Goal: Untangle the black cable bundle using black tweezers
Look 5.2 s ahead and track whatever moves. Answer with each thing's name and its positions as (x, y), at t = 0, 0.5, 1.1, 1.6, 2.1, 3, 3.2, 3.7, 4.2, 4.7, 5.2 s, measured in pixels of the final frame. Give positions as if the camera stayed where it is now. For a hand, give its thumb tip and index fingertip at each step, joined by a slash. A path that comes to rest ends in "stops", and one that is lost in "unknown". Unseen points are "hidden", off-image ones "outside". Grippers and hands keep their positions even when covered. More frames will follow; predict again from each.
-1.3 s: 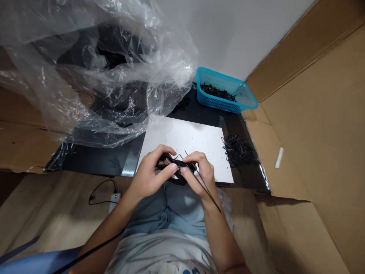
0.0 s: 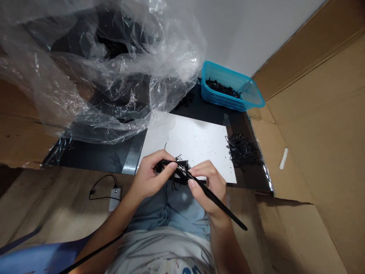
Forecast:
black tweezers: (213, 197) (211, 203) (210, 204) (210, 197) (207, 176) (226, 195) (219, 189) (221, 191) (219, 202) (214, 199) (215, 191)
right hand: (191, 178)/(192, 178) (191, 179)/(190, 180) (190, 180)/(190, 181) (190, 178)/(190, 178) (195, 174)/(200, 173) (207, 177)/(207, 176) (202, 174)/(202, 173) (202, 175)/(202, 176) (199, 184)/(197, 185) (194, 182)/(192, 183) (193, 178)/(194, 177)

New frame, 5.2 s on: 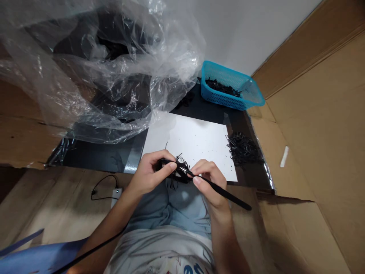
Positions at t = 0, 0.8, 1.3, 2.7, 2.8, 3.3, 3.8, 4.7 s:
black tweezers: (216, 188) (201, 170) (214, 192) (222, 197) (218, 201) (210, 182) (216, 189) (211, 191)
right hand: (195, 176)/(195, 175) (198, 167)/(203, 166) (201, 175)/(201, 178) (199, 176)/(203, 171) (195, 180)/(197, 179) (193, 167)/(198, 161) (196, 170)/(199, 166) (190, 177)/(193, 174)

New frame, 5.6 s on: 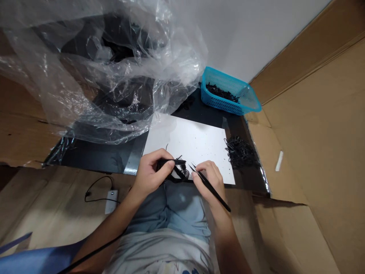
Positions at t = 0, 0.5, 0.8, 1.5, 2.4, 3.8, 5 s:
black tweezers: (210, 187) (214, 195) (225, 201) (217, 197) (200, 170) (217, 193) (218, 187)
left hand: (173, 161)/(173, 167) (182, 165)/(182, 171) (181, 162)/(180, 169) (180, 163)/(180, 169) (178, 165)/(175, 172) (178, 165)/(176, 172) (180, 165)/(178, 171)
right hand: (196, 172)/(197, 175) (197, 179)/(198, 179) (201, 180)/(203, 181) (195, 178)/(199, 176) (194, 168)/(197, 166) (197, 179)/(202, 178) (200, 176)/(204, 174)

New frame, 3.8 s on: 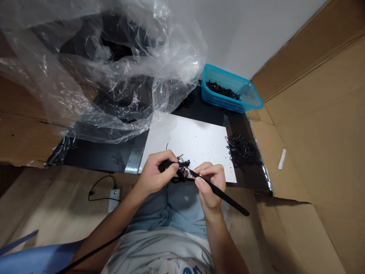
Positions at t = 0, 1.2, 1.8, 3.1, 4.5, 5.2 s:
tangled black cable bundle: (180, 170) (181, 169) (181, 169) (181, 172) (182, 179) (185, 178)
black tweezers: (217, 191) (218, 185) (218, 182) (210, 183) (214, 191) (209, 197)
left hand: (178, 163)/(176, 171) (180, 163)/(178, 170) (179, 164)/(178, 170) (179, 165)/(178, 174) (184, 170)/(183, 178) (182, 174)/(183, 178)
right hand: (197, 178)/(202, 176) (200, 174)/(204, 173) (201, 171)/(203, 170) (190, 172)/(192, 164) (191, 174)/(190, 171) (191, 174)/(187, 173)

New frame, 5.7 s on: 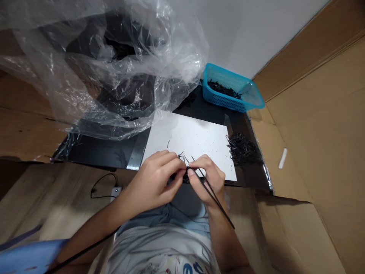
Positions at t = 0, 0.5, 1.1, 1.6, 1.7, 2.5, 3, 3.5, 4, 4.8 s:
black tweezers: (210, 192) (213, 191) (220, 182) (218, 189) (216, 189) (217, 190) (211, 188) (216, 187) stops
left hand: (182, 169)/(184, 174) (182, 164)/(182, 169) (179, 150)/(174, 160) (190, 167)/(191, 170) (190, 167)/(190, 171) (191, 171)/(188, 176) (185, 167)/(184, 172) (185, 165)/(185, 170) (187, 158)/(180, 164) (189, 168)/(189, 173)
right hand: (191, 170)/(189, 169) (193, 170)/(192, 167) (201, 164)/(203, 160) (197, 168)/(197, 165) (196, 169)/(196, 166) (194, 171)/(193, 169) (195, 167)/(193, 167) (196, 167)/(196, 165) (197, 166)/(199, 163) (196, 168)/(196, 166)

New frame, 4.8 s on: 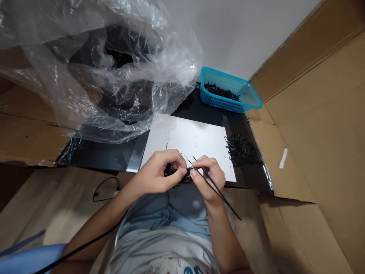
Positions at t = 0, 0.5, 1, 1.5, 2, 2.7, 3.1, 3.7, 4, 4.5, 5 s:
tangled black cable bundle: (183, 176) (184, 175) (184, 175) (183, 179) (181, 173) (181, 172) (180, 172) (188, 173) (189, 180) (186, 160) (179, 160)
black tweezers: (214, 188) (207, 190) (212, 188) (218, 182) (220, 183) (229, 206) (228, 206) (226, 202) (227, 201) (219, 186) (229, 177)
left hand: (186, 169)/(186, 174) (183, 169)/(184, 173) (184, 170)/(184, 175) (189, 171)/(184, 176) (190, 172)/(189, 176) (186, 171)/(184, 177) (185, 172)/(183, 178) (195, 178)/(185, 184) (196, 183)/(187, 186) (190, 155)/(186, 161) (185, 143)/(184, 149)
right hand: (193, 170)/(192, 167) (193, 168)/(189, 168) (193, 169)/(192, 167) (195, 172)/(197, 168) (196, 169)/(199, 165) (203, 185)/(208, 183) (202, 184)/(206, 183) (208, 184)/(214, 188) (209, 183)/(214, 186) (203, 165)/(204, 165) (214, 158)/(213, 153)

